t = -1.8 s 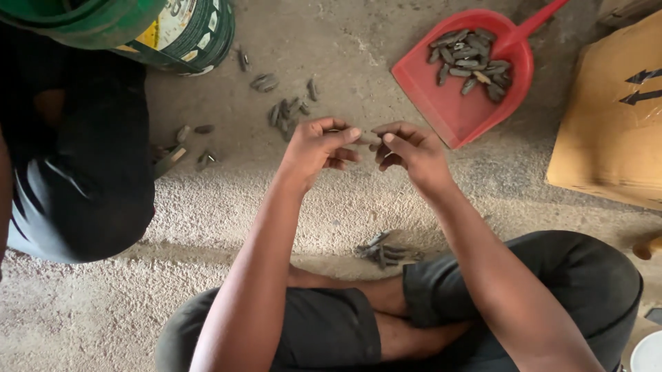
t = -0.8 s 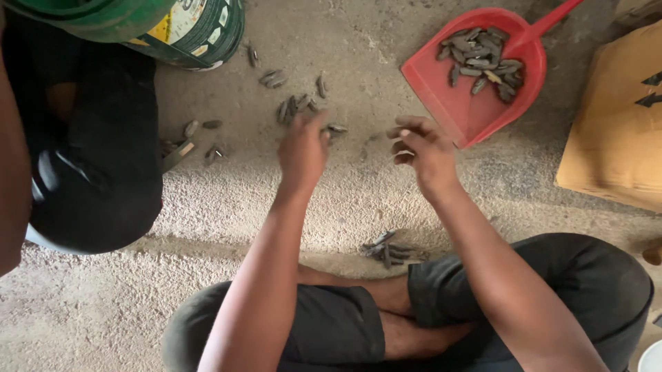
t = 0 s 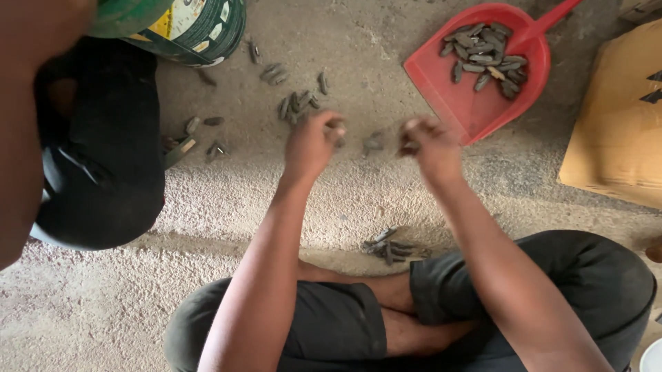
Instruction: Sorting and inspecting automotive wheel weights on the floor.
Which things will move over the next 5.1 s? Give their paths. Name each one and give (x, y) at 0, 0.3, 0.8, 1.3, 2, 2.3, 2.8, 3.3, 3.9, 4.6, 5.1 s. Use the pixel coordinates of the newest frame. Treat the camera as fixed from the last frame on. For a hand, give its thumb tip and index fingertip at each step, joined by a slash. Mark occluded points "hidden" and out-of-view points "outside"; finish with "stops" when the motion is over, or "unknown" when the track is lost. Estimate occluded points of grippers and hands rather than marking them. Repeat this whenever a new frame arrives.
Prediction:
grey wheel weight: (336, 132) (336, 135) (338, 140) (333, 125) (336, 131) (353, 123) (364, 117) (368, 123) (414, 115) hidden hidden
grey wheel weight: hidden hidden hidden hidden hidden hidden hidden hidden (330, 147) (377, 134) (420, 120)
left hand: (349, 135)/(347, 121) (332, 137)/(336, 125) (332, 141)/(333, 133) (342, 125)/(334, 125) (349, 130)/(345, 127) (346, 125)/(352, 114) (360, 128)/(367, 110) (367, 123)/(371, 114) (328, 146)/(324, 131) (372, 131)/(371, 126) (321, 145)/(316, 143)
right hand: (406, 123)/(399, 128) (384, 143)/(385, 125) (421, 121)/(420, 116) (397, 137)/(394, 115) (441, 111)/(447, 96) (434, 113)/(436, 92) (391, 126)/(380, 127) (380, 139)/(374, 135) (420, 110)/(415, 106) (391, 129)/(382, 124) (438, 128)/(429, 110)

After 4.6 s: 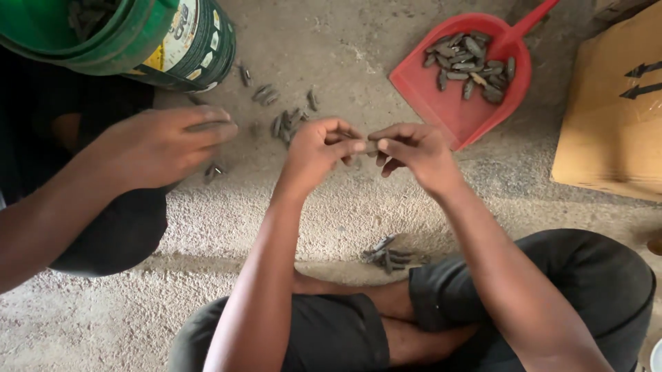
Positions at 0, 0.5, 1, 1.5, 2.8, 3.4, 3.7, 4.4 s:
grey wheel weight: (368, 148) (402, 135) (454, 95) hidden hidden hidden hidden hidden
grey wheel weight: hidden hidden hidden (340, 157) (404, 130) hidden hidden hidden
left hand: (363, 146)/(362, 140) (317, 161)/(313, 159) (302, 169)/(302, 161) (353, 167)/(353, 161) (346, 127)/(349, 130) (296, 152)/(288, 131) (288, 148)/(286, 132) (312, 153)/(302, 129)
right hand: (381, 143)/(373, 138) (420, 141)/(410, 124) (446, 117)/(440, 101) (383, 148)/(377, 134) (412, 133)/(403, 151) (397, 130)/(387, 139) (388, 137)/(379, 145) (377, 149)/(368, 153)

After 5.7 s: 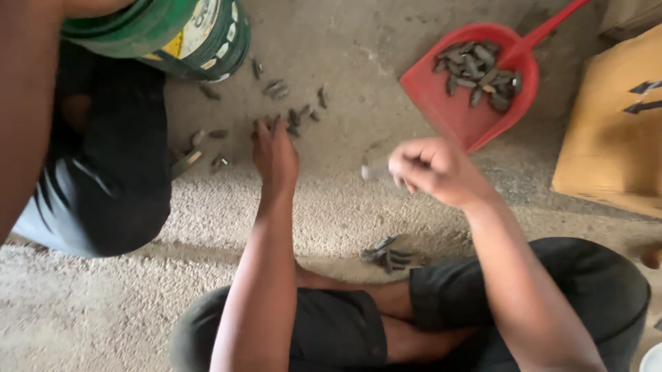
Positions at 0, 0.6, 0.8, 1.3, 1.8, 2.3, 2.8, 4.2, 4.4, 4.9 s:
grey wheel weight: (366, 170) (369, 242) stops
grey wheel weight: hidden (280, 136) (277, 132) (367, 147) (375, 148) (380, 150) (402, 139) hidden hidden hidden
grey wheel weight: hidden hidden hidden hidden hidden (302, 133) (341, 132) (392, 143) hidden hidden
left hand: (286, 142)/(284, 124) (282, 139)/(277, 124) (282, 131)/(284, 124) (350, 147)/(358, 132) (301, 139)/(294, 116) (295, 147)/(294, 125) (335, 139)/(339, 116) (359, 137)/(373, 123) (282, 124)/(289, 102) (305, 144)/(296, 130)
right hand: (395, 164)/(391, 176) (384, 182)/(387, 171) (380, 176)/(383, 167) (387, 149)/(377, 150) (394, 149)/(384, 143) (399, 147)/(391, 143) (413, 136)/(409, 131) (414, 142)/(404, 138) (454, 120)/(444, 107) (421, 132)/(410, 125)

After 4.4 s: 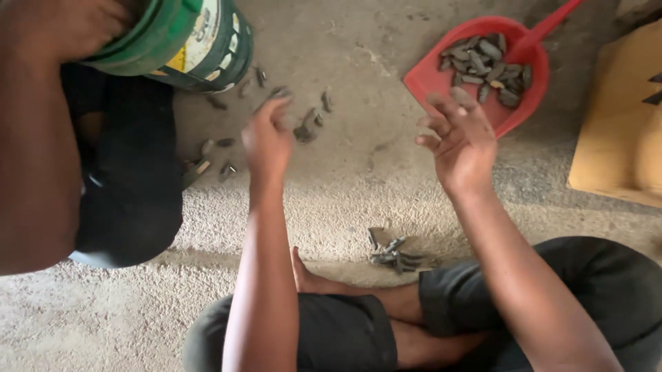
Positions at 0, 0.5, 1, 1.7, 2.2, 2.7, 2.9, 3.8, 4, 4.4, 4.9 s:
grey wheel weight: (304, 133) (307, 140) (392, 126) (435, 120) hidden hidden hidden hidden hidden hidden hidden
grey wheel weight: hidden hidden hidden hidden (297, 139) (378, 147) (383, 142) (396, 150) (393, 147) hidden hidden
left hand: (282, 125)/(288, 103) (307, 144)/(297, 131) (382, 134)/(386, 118) (311, 121)/(309, 103) (305, 147)/(299, 138) (371, 145)/(373, 145) (344, 125)/(344, 116) (325, 148)/(318, 123) (324, 146)/(317, 124) (309, 142)/(317, 127) (356, 146)/(360, 132)
right hand: (452, 112)/(442, 100) (420, 127)/(409, 119) (412, 129)/(399, 126) (449, 116)/(428, 116) (399, 136)/(388, 135) (389, 147)/(383, 146) (400, 141)/(390, 139) (425, 137)/(412, 144) (421, 136)/(417, 147) (422, 126)/(408, 118) (390, 143)/(381, 133)

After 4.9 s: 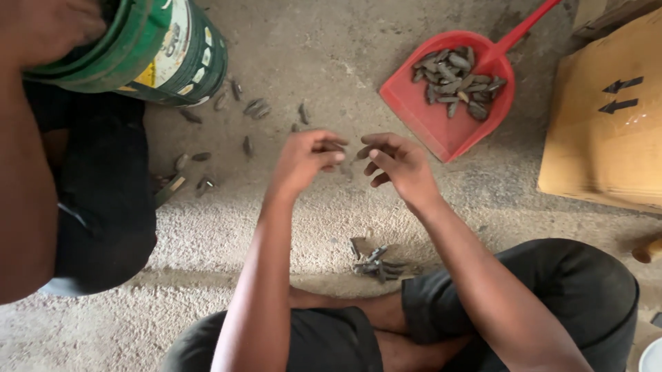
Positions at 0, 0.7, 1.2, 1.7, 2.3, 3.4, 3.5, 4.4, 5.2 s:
grey wheel weight: (364, 153) (359, 161) (373, 193) (356, 254) stops
grey wheel weight: (247, 146) (247, 146) hidden hidden (372, 211) (395, 201) (396, 202) (456, 180) hidden
left hand: (341, 156)/(344, 142) (352, 151)/(356, 120) (312, 133)/(308, 109) (248, 144)/(241, 128) (362, 208)/(366, 195) (373, 194)/(381, 176) (378, 197)/(382, 175) (265, 165)/(275, 150) (182, 171)/(184, 154)
right hand: (374, 152)/(365, 142) (372, 158)/(366, 145) (372, 180)/(364, 177) (354, 183)/(354, 169) (415, 209)/(402, 197) (418, 193)/(413, 194) (419, 193)/(413, 194) (459, 166)/(466, 160) (458, 176)/(466, 166)

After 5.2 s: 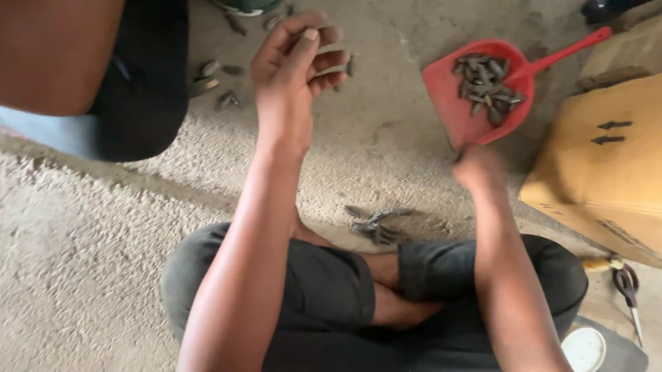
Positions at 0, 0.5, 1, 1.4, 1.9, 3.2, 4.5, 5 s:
bunch of grey wheel weights: hidden hidden (356, 72) (290, 25) hidden (321, 95) (394, 177) (394, 177)
dark grey wheel weight: hidden hidden hidden hidden hidden (324, 89) (324, 89) (325, 115)
left hand: (309, 36)/(319, 20) (229, 18)/outside (473, 155)/(499, 125) (516, 182)/(511, 164) (459, 219)/(455, 216) (533, 168)/(543, 149) (360, 103)/(368, 82) (345, 121)/(351, 115)
right hand: (455, 165)/(462, 159) (392, 206)/(418, 174) (342, 103)/(366, 58) (278, 50)/(286, 7) (254, 39)/(243, 1) (311, 108)/(312, 86) (485, 192)/(481, 183) (460, 169)/(456, 155)

